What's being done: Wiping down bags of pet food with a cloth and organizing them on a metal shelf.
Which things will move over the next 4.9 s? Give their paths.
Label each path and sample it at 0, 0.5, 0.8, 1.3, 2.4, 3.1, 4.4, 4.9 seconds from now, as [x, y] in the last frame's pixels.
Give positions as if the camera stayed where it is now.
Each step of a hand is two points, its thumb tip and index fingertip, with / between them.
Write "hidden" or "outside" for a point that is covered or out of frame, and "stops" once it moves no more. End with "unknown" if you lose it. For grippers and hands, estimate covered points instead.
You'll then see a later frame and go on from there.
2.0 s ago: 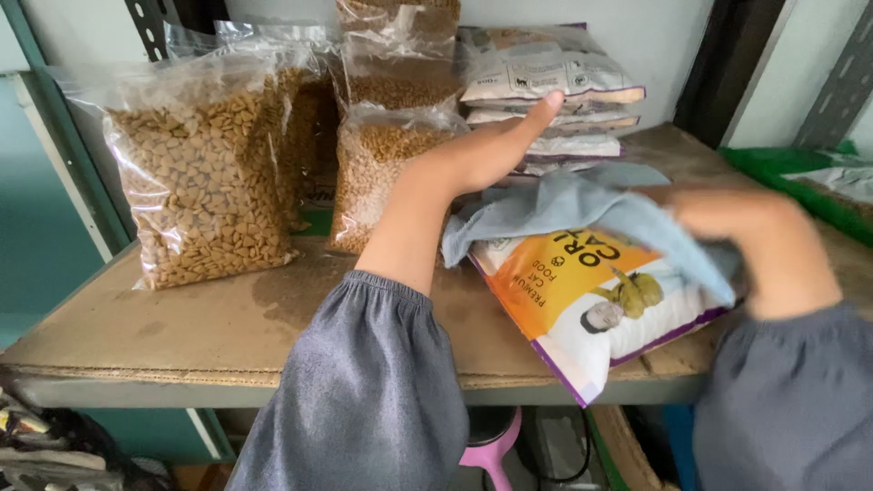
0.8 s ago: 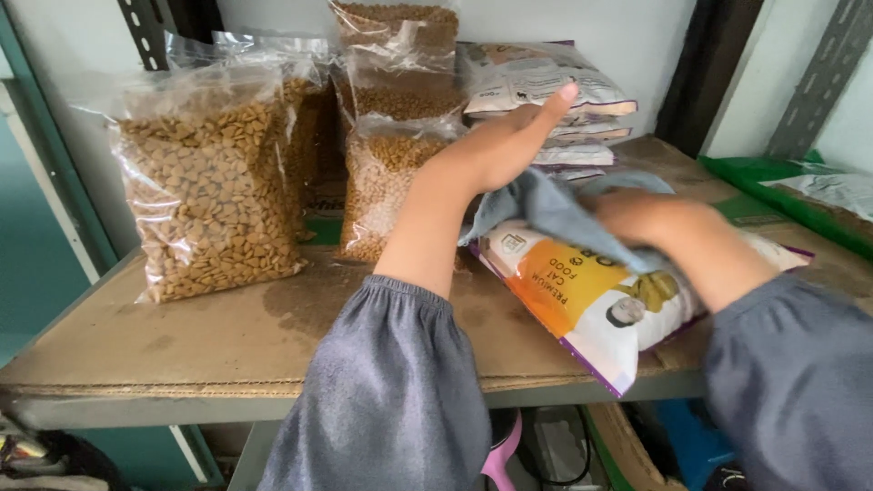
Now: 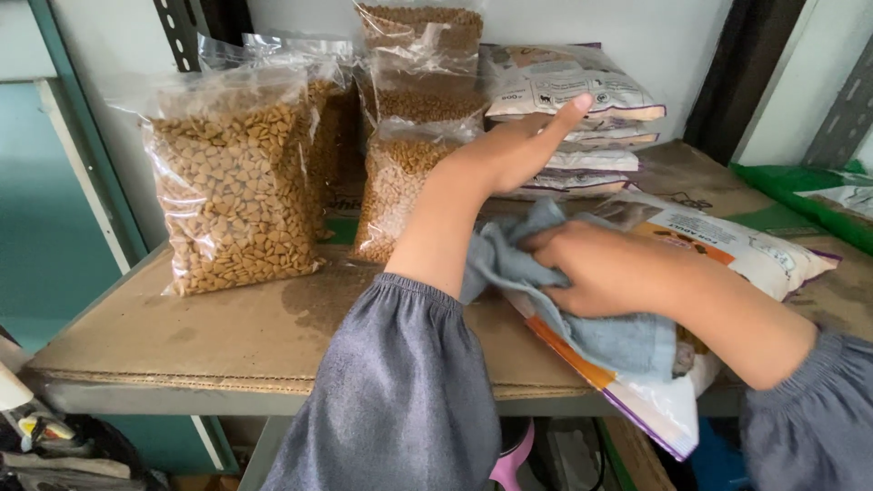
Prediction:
blue-grey cloth: [559, 293] [588, 315] [599, 330] [594, 348] [622, 268] [668, 217] [592, 304] [608, 320]
left hand: [596, 94]/[556, 129] [569, 94]/[544, 127] [564, 91]/[557, 124] [563, 92]/[546, 124] [585, 89]/[550, 137] [594, 96]/[552, 138] [577, 85]/[545, 133] [578, 94]/[554, 133]
right hand: [541, 294]/[543, 285] [660, 422]/[656, 398] outside/[613, 377] [522, 356]/[495, 285] [625, 268]/[623, 208] [648, 186]/[622, 169] [556, 294]/[543, 294] [604, 397]/[575, 339]

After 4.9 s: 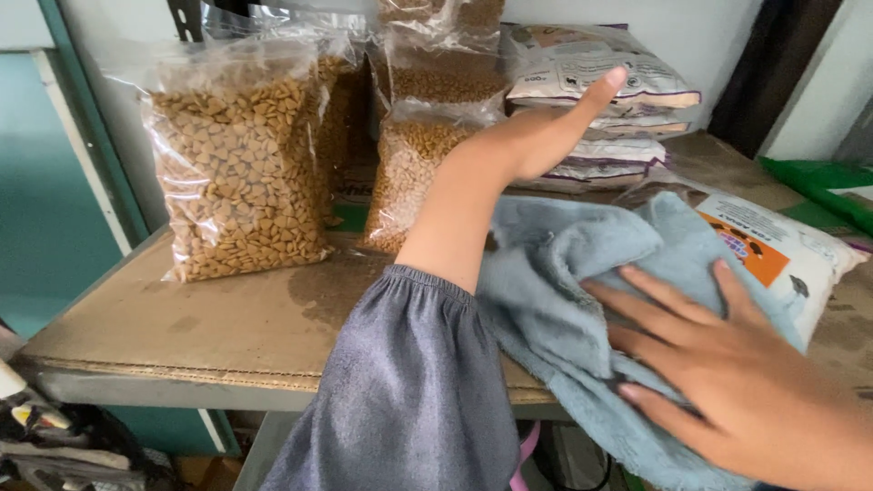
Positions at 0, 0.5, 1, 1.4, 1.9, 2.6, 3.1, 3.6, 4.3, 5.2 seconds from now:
blue-grey cloth: [628, 314] [700, 240] [640, 309] [641, 235] [687, 202] [682, 250] [678, 289] [646, 273] [648, 238] [643, 229]
left hand: [620, 66]/[578, 114] [628, 64]/[581, 120] [622, 69]/[578, 123] [627, 74]/[576, 125] [623, 78]/[575, 124] [635, 76]/[579, 128] [652, 87]/[568, 133] [658, 91]/[585, 130] [669, 107]/[599, 147] [666, 110]/[595, 136]
right hand: [620, 393]/[591, 332] [741, 246]/[723, 204] [581, 327]/[552, 259] [646, 212]/[638, 192] [745, 241]/[733, 186] [737, 256]/[726, 204] [693, 338]/[688, 252] [665, 245]/[643, 188] [626, 210]/[658, 210] [628, 209]/[613, 184]

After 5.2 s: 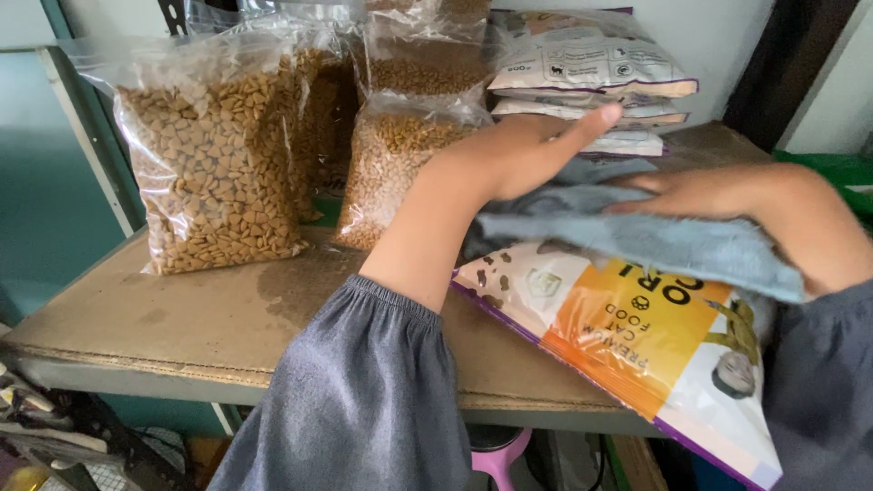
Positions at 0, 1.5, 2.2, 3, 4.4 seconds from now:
blue-grey cloth: [634, 232] [769, 141] [861, 89] [841, 117] [575, 208]
white and orange Ori Cat food bag: [641, 300] [645, 297] [618, 245] [628, 308] [628, 308]
left hand: [618, 108]/[572, 135] [644, 236]/[575, 220] [639, 159]/[620, 139] [691, 169]/[657, 99] [643, 113]/[546, 138]
right hand: [616, 210]/[606, 184] [850, 68]/[852, 113] outside outside [547, 278]/[589, 290]

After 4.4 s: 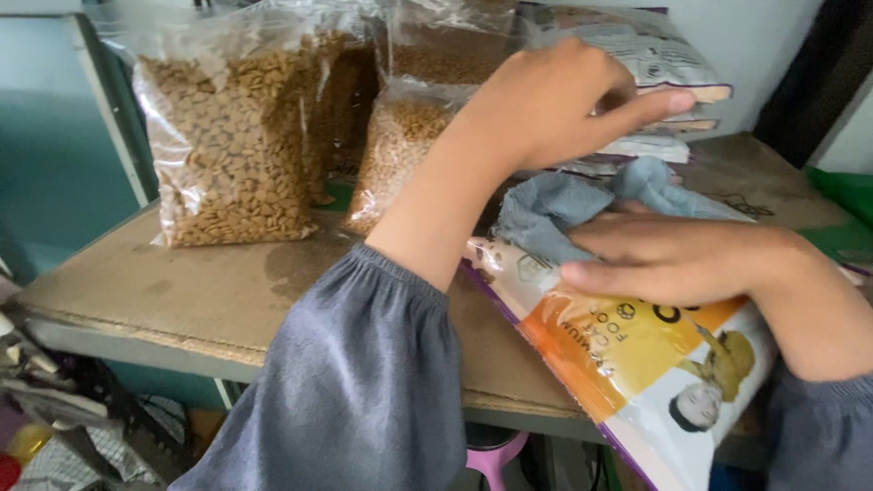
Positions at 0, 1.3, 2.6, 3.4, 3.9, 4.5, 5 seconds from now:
blue-grey cloth: [600, 205] [725, 94] [613, 183] [601, 240] [602, 248] [691, 212] [570, 274]
left hand: [686, 106]/[577, 129] outside [612, 144]/[563, 151] [609, 105]/[551, 109] [599, 61]/[561, 121] [622, 65]/[569, 153] [642, 46]/[562, 86]
right hand: [566, 276]/[609, 291] outside [634, 199]/[637, 220] [547, 308]/[542, 303] [544, 312]/[491, 291] [690, 234]/[655, 198] [601, 340]/[514, 278]

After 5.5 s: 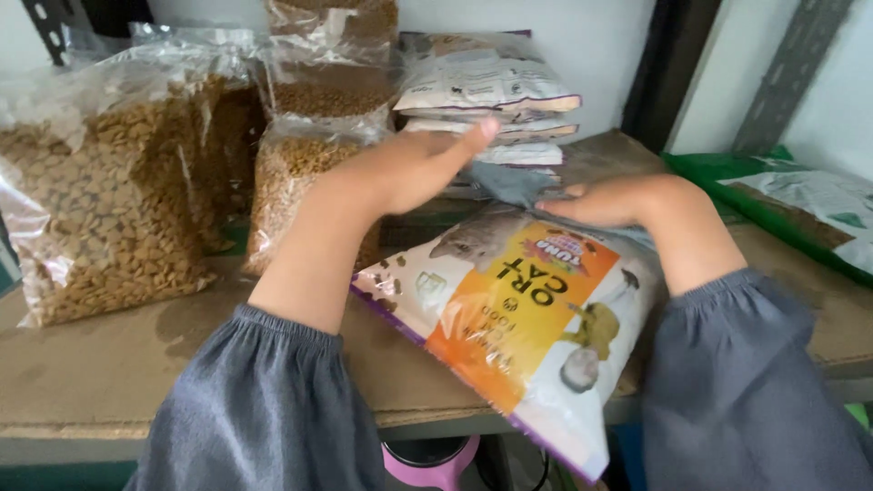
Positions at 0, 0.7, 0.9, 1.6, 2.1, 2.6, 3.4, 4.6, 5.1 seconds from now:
blue-grey cloth: [532, 188] [546, 181] [567, 190] [681, 282] [567, 316] [562, 306] [607, 350] [555, 326] [607, 276]
white and orange Ori Cat food bag: [532, 300] [549, 302] [539, 300] [538, 318] [516, 335] stops
left hand: [499, 110]/[472, 160] [585, 222]/[536, 189] [588, 226]/[538, 190] [591, 228]/[570, 278] [451, 89]/[526, 141] [419, 69]/[502, 99] [385, 55]/[498, 84] [483, 106]/[498, 101] [497, 118]/[509, 112]
right hand: [530, 206]/[562, 194] [543, 196]/[569, 213] [569, 201]/[582, 214] [608, 293]/[600, 274] [603, 343]/[528, 278] [600, 358]/[551, 255] [541, 276]/[556, 221] [409, 260]/[449, 282] [531, 200]/[535, 183]

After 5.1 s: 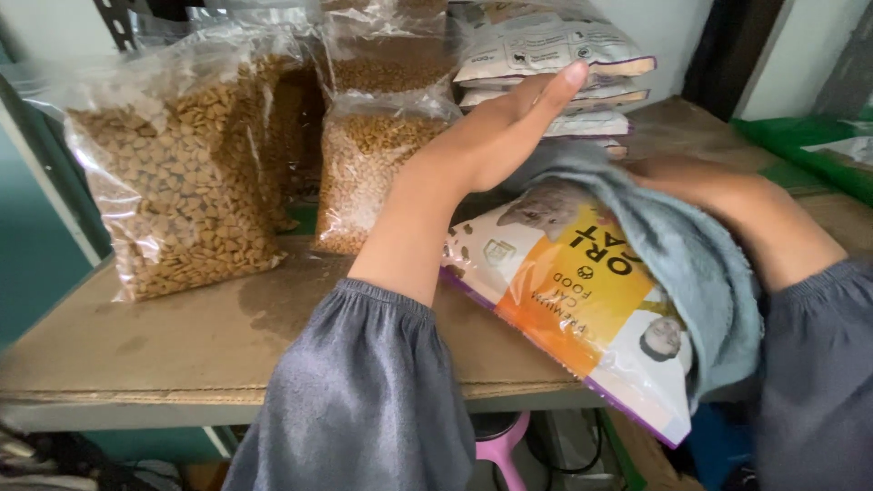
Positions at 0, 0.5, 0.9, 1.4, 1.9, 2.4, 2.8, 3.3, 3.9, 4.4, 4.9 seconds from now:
blue-grey cloth: [668, 239] [662, 266] [683, 276] [649, 312] [690, 298] [705, 274] outside outside [749, 279] [654, 182] [610, 156]
white and orange Ori Cat food bag: [587, 273] [587, 273] [587, 273] [587, 273] [587, 273] [600, 279] [785, 243] [640, 264] [588, 272] stops
left hand: [576, 64]/[568, 66] [579, 81]/[570, 77] [586, 77]/[568, 73] [654, 129]/[602, 134] [712, 372]/[659, 242] [589, 386]/[684, 350] [767, 201]/[786, 129] [511, 142]/[507, 123] [587, 100]/[556, 97] [576, 144]/[559, 123] [565, 117]/[547, 70]
right hand: [587, 161]/[588, 144] [606, 234]/[577, 174] [633, 273]/[651, 176] [619, 289]/[628, 194] [666, 207]/[685, 180] [754, 164]/[767, 224] outside outside [518, 261]/[551, 187] [607, 172]/[635, 154] [549, 165]/[604, 157]

